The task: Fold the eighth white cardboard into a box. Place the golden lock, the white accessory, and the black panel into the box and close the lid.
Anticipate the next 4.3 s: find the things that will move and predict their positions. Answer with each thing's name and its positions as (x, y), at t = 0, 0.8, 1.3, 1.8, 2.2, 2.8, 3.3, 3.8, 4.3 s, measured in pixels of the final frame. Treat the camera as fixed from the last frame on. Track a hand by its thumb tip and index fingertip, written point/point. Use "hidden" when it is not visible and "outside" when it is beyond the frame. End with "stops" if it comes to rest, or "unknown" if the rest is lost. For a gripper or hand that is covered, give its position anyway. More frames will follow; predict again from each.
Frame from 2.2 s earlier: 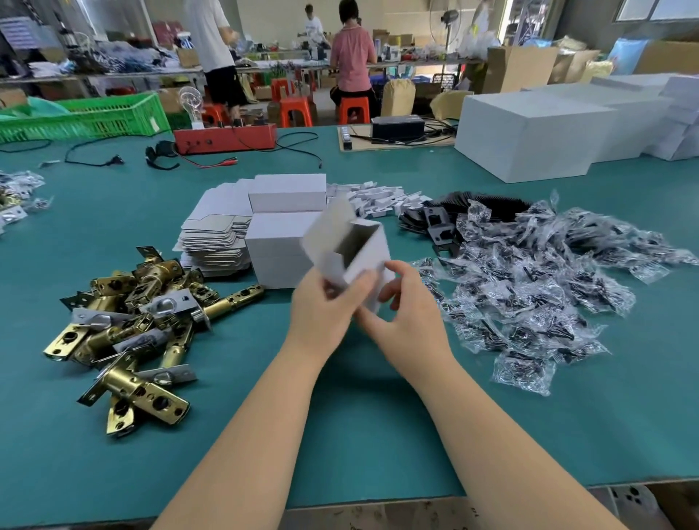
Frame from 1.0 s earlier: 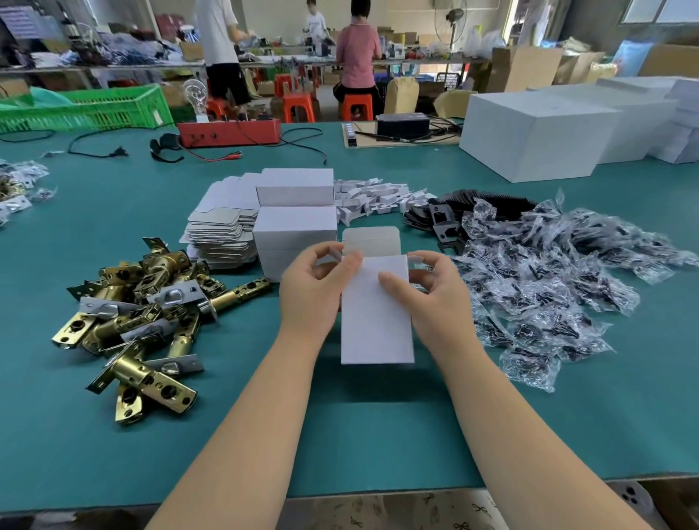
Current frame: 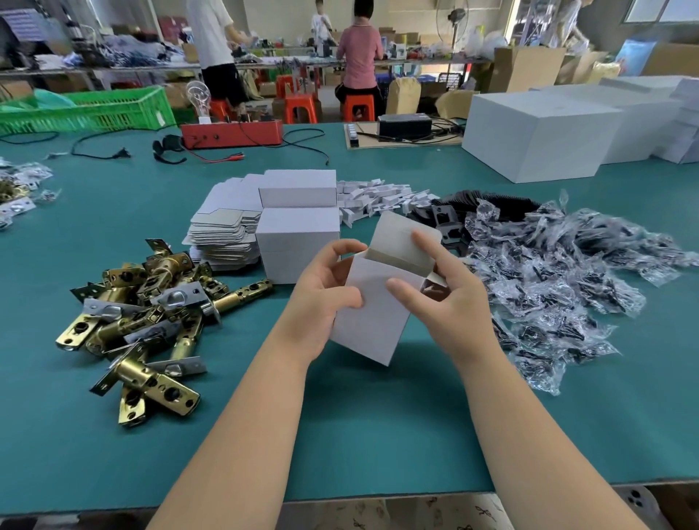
small white cardboard box: (378, 301) (380, 310) (372, 300) (375, 305) (376, 300) (378, 294) (394, 293) (382, 292) (381, 283)
golden door latch: (239, 297) (239, 297) (239, 297) (252, 288) (263, 280) (345, 208) (382, 247) hidden hidden
left hand: (357, 304)/(370, 254) (356, 250)/(378, 264) (327, 244)/(359, 255) (251, 289)/(248, 285) (262, 282)/(251, 291) (334, 168)/(333, 173) (389, 250)/(368, 240) (389, 260)/(360, 226) (383, 280)/(369, 259)
right hand: (386, 280)/(415, 231) (382, 273)/(387, 263) (369, 281)/(386, 259) (378, 277)/(399, 260) (376, 278)/(399, 256) (369, 286)/(399, 245) (370, 287)/(405, 237) (379, 282)/(393, 257) (400, 248)/(388, 250)

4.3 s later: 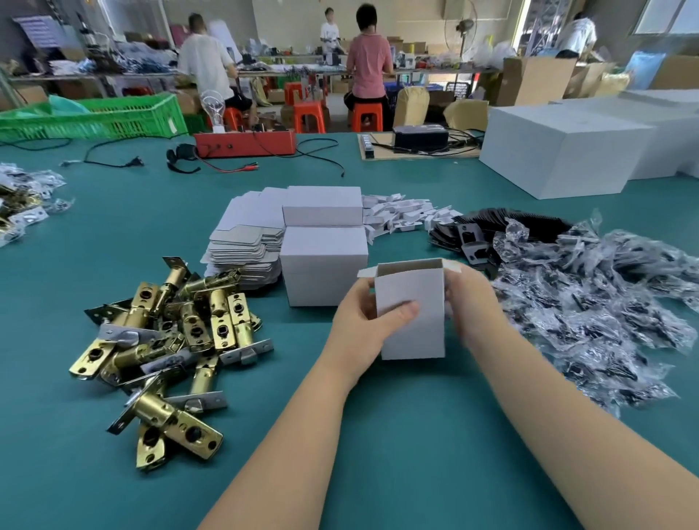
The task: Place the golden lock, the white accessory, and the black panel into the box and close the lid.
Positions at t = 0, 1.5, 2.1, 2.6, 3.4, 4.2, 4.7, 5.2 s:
small white cardboard box: (411, 310) (394, 301) (395, 302) (395, 305) (396, 300) (395, 302) (395, 300) (394, 306)
small white accessory: hidden (410, 230) (407, 268) (410, 271) (410, 268) (409, 268) (411, 267) hidden
black strike plate: (475, 249) hidden hidden hidden (470, 246) (465, 240) (451, 239) (410, 270)
left hand: (416, 309)/(399, 284) (399, 299)/(385, 277) (402, 303)/(388, 273) (402, 306)/(391, 275) (401, 306)/(400, 272) (400, 306)/(392, 275) (398, 305)/(389, 274) (404, 307)/(389, 275)
right hand: (430, 272)/(418, 275) (459, 198)/(430, 229) (399, 234)/(410, 266) (371, 232)/(398, 257) (478, 258)/(477, 258) (476, 258)/(485, 258) (450, 224)/(446, 222) (411, 234)/(392, 231)

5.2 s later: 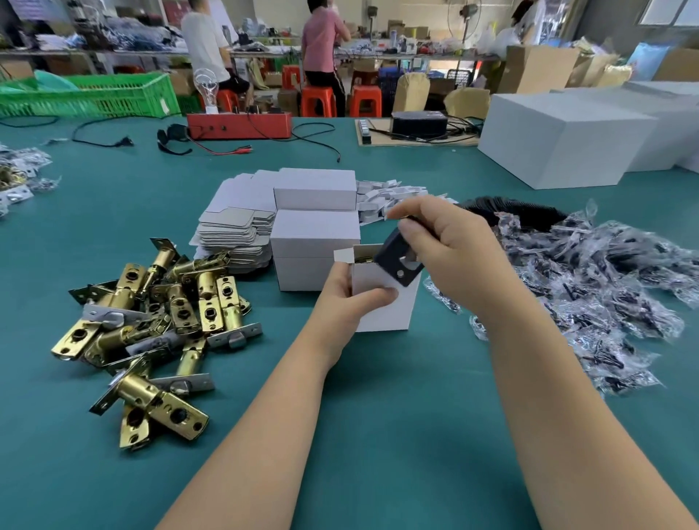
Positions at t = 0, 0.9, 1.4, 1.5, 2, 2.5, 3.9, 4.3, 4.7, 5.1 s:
small white cardboard box: (384, 293) (391, 280) (391, 290) (391, 290) (386, 290) (385, 282) (392, 288) (392, 288) (387, 291) (386, 290)
black strike plate: (401, 256) (429, 218) (395, 235) (398, 236) (384, 247) hidden hidden hidden hidden hidden
clear bag of screws: hidden hidden hidden hidden hidden hidden (472, 219) (428, 244) hidden hidden
left hand: (393, 294)/(380, 261) (410, 282)/(374, 232) (422, 285)/(374, 271) (422, 285)/(374, 272) (424, 291)/(372, 269) (411, 281)/(339, 227) (400, 305)/(395, 278) (402, 307)/(397, 280) (401, 301)/(403, 280) (344, 244)/(393, 250)
right hand: (402, 219)/(383, 215) (433, 223)/(435, 199) (411, 230)/(411, 210) (413, 228)/(414, 208) (400, 242)/(395, 229) (411, 237)/(406, 234) (486, 212)/(508, 190) (422, 239)/(414, 229) (407, 246)/(405, 266) (406, 247)/(401, 235)

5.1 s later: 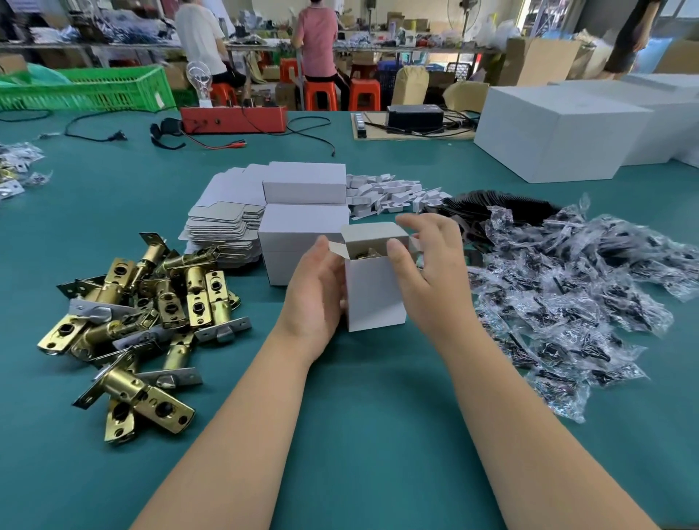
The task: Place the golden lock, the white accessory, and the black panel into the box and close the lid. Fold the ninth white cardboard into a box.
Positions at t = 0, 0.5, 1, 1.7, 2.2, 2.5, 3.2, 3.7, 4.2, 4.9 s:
small white cardboard box: (374, 284) (381, 283) (382, 288) (372, 294) (371, 296) (373, 290) (300, 214) stops
left hand: (330, 238)/(381, 244) (364, 257)/(382, 241) (368, 273)/(375, 267) (367, 246)/(376, 237) (369, 257)/(370, 256) (368, 277)/(361, 240) (278, 234)/(246, 202) (291, 245)/(247, 209) (298, 245)/(258, 208) (280, 236)/(282, 206)
right hand: (393, 241)/(390, 229) (416, 238)/(416, 220) (401, 255)/(392, 256) (378, 243)/(375, 239) (371, 280)/(373, 256) (364, 304)/(381, 220) (342, 263)/(350, 221) (314, 309)/(334, 237) (327, 289)/(349, 224) (335, 285)/(353, 228)

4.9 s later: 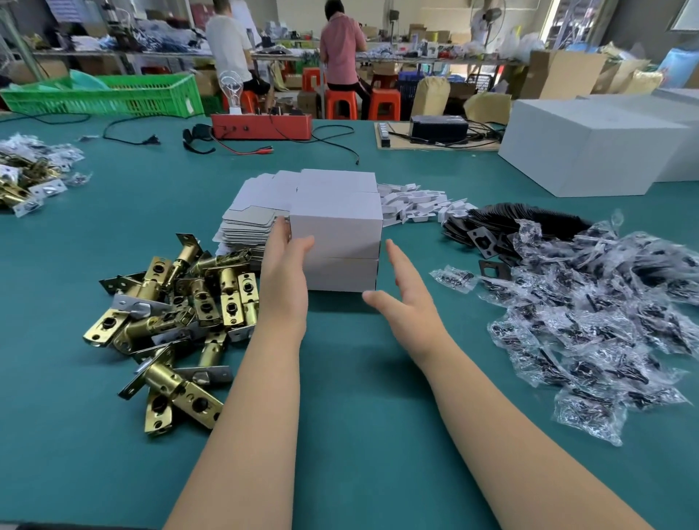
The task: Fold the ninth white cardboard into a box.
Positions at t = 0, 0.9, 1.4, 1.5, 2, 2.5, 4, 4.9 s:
white cardboard box blank: (261, 197) (266, 187) (222, 157) (293, 162) (452, 276) (452, 268) (442, 299) (426, 321)
left hand: (312, 241)/(314, 212) (252, 208)/(236, 212) (235, 203)/(191, 187) (290, 225)/(256, 195) (423, 318)/(397, 272) (431, 336)/(407, 276) (422, 314)/(429, 322) (404, 268)/(419, 252)
right hand: (363, 291)/(382, 236) (408, 282)/(412, 258) (440, 283)/(440, 272) (446, 279)/(443, 269) (477, 284)/(458, 288) (456, 298)/(463, 266) (450, 288)/(450, 292) (435, 295)/(462, 258)

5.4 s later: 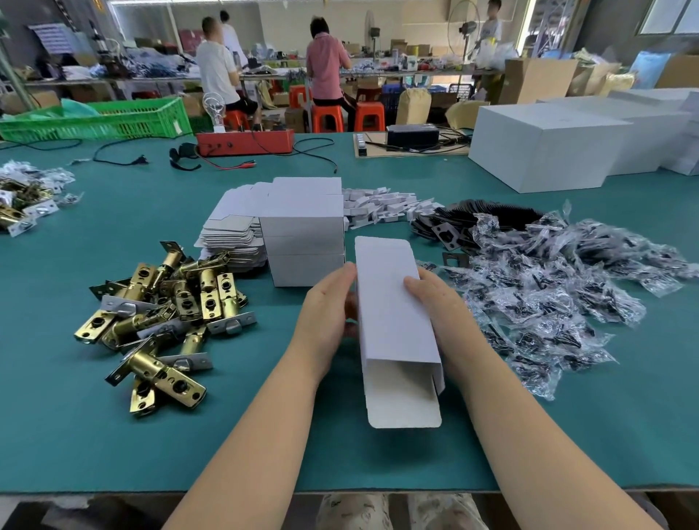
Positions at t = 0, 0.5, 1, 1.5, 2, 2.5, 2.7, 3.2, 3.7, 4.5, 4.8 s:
white cardboard box blank: (395, 319) (465, 306) (412, 267) (422, 267) (413, 268) (413, 270) (415, 268) (415, 269) (416, 273) (417, 271) (400, 273)
left hand: (359, 266)/(380, 281) (386, 285)/(384, 261) (331, 270)/(340, 251) (352, 277)/(339, 239) (349, 260)/(361, 249) (335, 251)/(352, 237) (332, 252)/(345, 232) (339, 253)/(354, 237) (346, 256)/(367, 256) (378, 274)/(354, 242) (362, 274)/(367, 298)
right hand: (402, 283)/(390, 276) (388, 317)/(358, 331) (408, 275)/(391, 267) (413, 284)/(404, 273) (400, 297)/(391, 275) (395, 296)/(384, 269) (395, 294)/(379, 268) (395, 299)/(375, 270) (397, 301)/(380, 276) (399, 297)/(381, 275) (371, 309)/(392, 256)

